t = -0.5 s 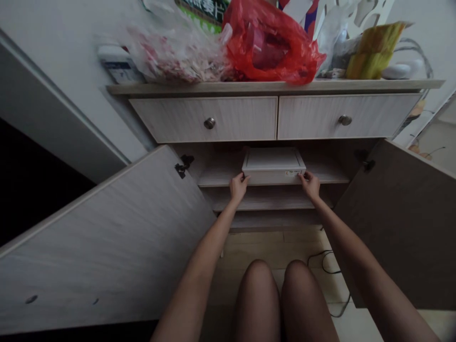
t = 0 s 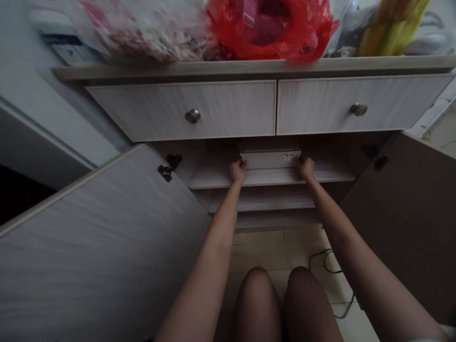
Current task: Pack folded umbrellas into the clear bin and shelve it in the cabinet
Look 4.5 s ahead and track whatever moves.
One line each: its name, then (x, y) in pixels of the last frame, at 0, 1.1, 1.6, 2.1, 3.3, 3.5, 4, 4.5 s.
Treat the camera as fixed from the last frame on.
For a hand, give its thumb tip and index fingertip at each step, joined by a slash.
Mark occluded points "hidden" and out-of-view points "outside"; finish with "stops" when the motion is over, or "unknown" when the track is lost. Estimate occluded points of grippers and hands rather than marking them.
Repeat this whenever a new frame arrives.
light wood cabinet door: (107, 256) (107, 256) (107, 256) (119, 256) (222, 198) (223, 195) stops
light wood cabinet door: (406, 228) (406, 228) (406, 228) (431, 235) (330, 193) (329, 190) (328, 188) (332, 190)
right hand: (295, 158)/(297, 161) (298, 156)/(302, 153) unknown

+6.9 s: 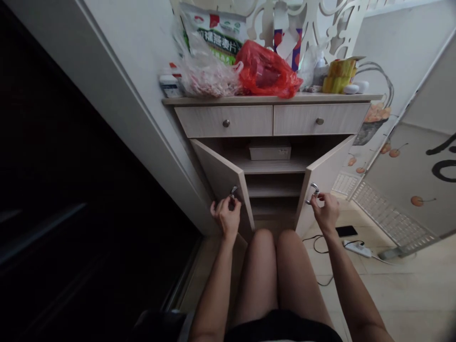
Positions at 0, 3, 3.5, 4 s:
white plastic drawer case: (270, 151) (233, 157) stops
light wood cabinet door: (224, 188) (154, 208) stops
light wood cabinet door: (322, 185) (337, 190) stops
left hand: (234, 200)/(235, 200) (222, 164)/(216, 161) (236, 161)/(233, 156) (235, 161)/(232, 156)
right hand: (314, 195)/(315, 198) (251, 162)/(250, 163) unknown

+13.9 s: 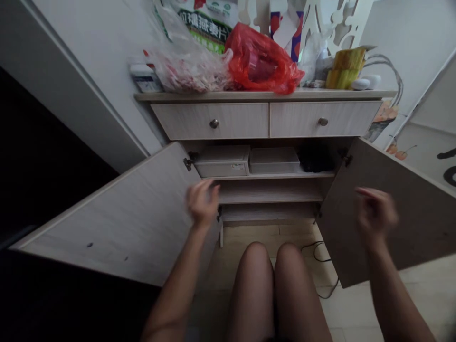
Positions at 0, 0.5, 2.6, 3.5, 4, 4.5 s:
clear plastic bin: (274, 161) (275, 163) hidden (272, 236) (270, 243) (272, 238)
dark plaid folded umbrella: (316, 159) (316, 159) (312, 160) (295, 186) (268, 235) (268, 234)
left hand: (232, 178)/(232, 174) (254, 167)/(256, 170) unknown
right hand: (338, 190)/(337, 181) (296, 164)/(296, 167) (306, 172)/(319, 161) (301, 197)/(302, 189) (298, 252)/(282, 226) (296, 250)/(278, 226)

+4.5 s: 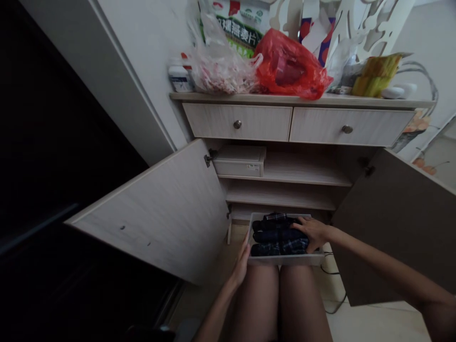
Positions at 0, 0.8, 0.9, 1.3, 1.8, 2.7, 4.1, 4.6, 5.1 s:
white plastic drawer case: (239, 161) (239, 161) (239, 161) (246, 160) (262, 165) (247, 190) (285, 173) (285, 165) (284, 161)
dark plaid folded umbrella: (281, 237) (286, 238) (285, 238) (288, 238) (291, 237) hidden hidden hidden hidden
left hand: (249, 242)/(251, 229) (254, 223)/(253, 217) (252, 202)/(249, 195) (263, 167)/(265, 163) (242, 160)/(241, 167) (214, 196)/(217, 194) (256, 175)/(256, 177) (262, 167)/(255, 171) (264, 171)/(263, 170)
right hand: (308, 256)/(290, 230) (315, 235)/(304, 234) (316, 234)/(303, 233) unknown

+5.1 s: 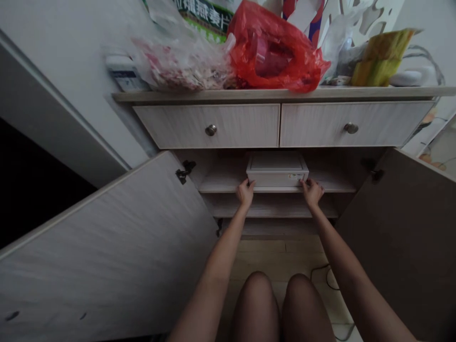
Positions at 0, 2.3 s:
light wood cabinet door: (114, 261) (190, 237)
light wood cabinet door: (403, 242) (362, 218)
left hand: (254, 183)/(253, 181) (165, 294)/(171, 280)
right hand: (302, 180)/(305, 180) (391, 288)/(373, 268)

